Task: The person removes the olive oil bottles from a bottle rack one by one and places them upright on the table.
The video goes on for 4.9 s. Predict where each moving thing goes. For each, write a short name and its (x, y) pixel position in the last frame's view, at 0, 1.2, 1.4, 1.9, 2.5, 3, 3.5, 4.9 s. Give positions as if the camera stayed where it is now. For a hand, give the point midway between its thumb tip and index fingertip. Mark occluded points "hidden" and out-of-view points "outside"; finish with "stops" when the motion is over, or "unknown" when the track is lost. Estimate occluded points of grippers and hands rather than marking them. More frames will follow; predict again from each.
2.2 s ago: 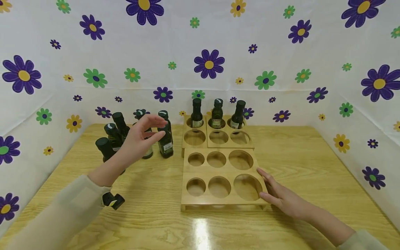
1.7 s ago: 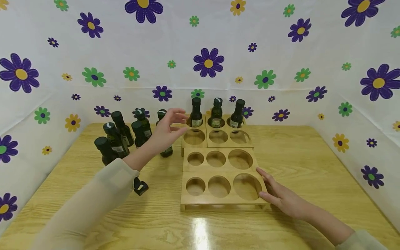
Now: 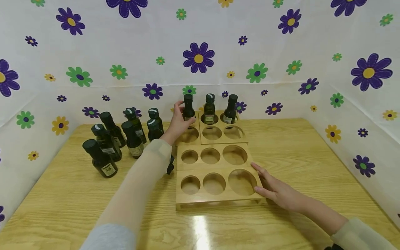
dark green olive oil bottle with pale label: (189, 111) (189, 112) (190, 112) (187, 108) (194, 107) (186, 113) (171, 124) (128, 153)
left hand: (190, 110) (192, 110) (192, 109) (190, 106) (196, 105) (188, 111) (173, 122) (131, 149)

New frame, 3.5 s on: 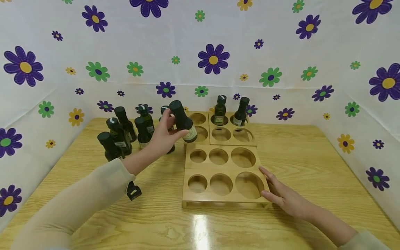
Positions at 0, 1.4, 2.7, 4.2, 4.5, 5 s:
dark green olive oil bottle with pale label: (184, 123) (141, 148) (142, 151) (140, 147) stops
left hand: (185, 120) (143, 144) (142, 146) (210, 126) (218, 113) (217, 108)

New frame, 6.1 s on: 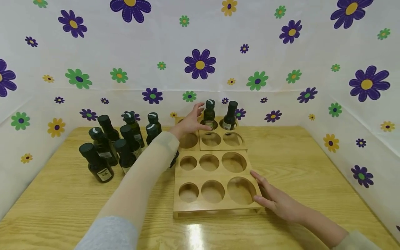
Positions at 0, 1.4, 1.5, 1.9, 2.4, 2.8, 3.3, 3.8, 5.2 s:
dark green olive oil bottle with white-striped cap: (209, 116) (210, 117) (210, 117) (209, 113) (211, 111) (210, 114) (200, 124) (171, 128) (150, 159)
left hand: (209, 115) (209, 113) (209, 113) (208, 108) (210, 106) (209, 108) (198, 117) (167, 121) (150, 151)

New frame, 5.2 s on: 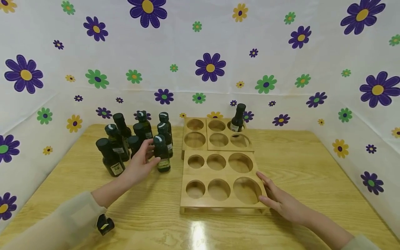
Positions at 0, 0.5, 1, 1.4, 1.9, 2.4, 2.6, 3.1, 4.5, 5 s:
dark green olive oil bottle with white-striped cap: (162, 154) (163, 154) (162, 153) (161, 153) (163, 143) stops
left hand: (160, 149) (161, 147) (161, 146) (160, 148) (163, 151) (202, 137) (210, 127) (228, 115) (242, 114) (242, 115)

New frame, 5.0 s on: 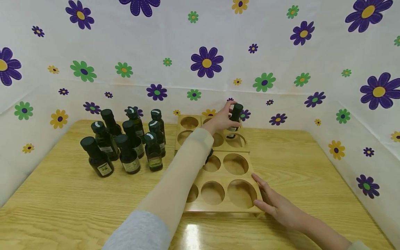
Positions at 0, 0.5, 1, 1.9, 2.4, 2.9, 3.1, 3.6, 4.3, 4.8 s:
dark green olive oil bottle with white label: (234, 122) (234, 121) (234, 122) (235, 116) (231, 110) (229, 113) (228, 118) (215, 126) (164, 141) (132, 164)
left hand: (238, 114) (238, 117) (237, 116) (236, 110) (233, 103) (229, 104) (228, 109) (214, 116) (161, 131) (129, 154)

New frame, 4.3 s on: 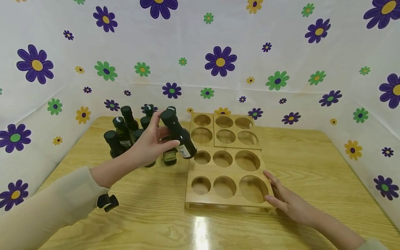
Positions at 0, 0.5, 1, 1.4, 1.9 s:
dark green olive oil bottle with white label: (180, 136) (151, 156) (136, 165) (138, 166) (139, 166)
left hand: (177, 127) (148, 147) (135, 156) (139, 157) (141, 159)

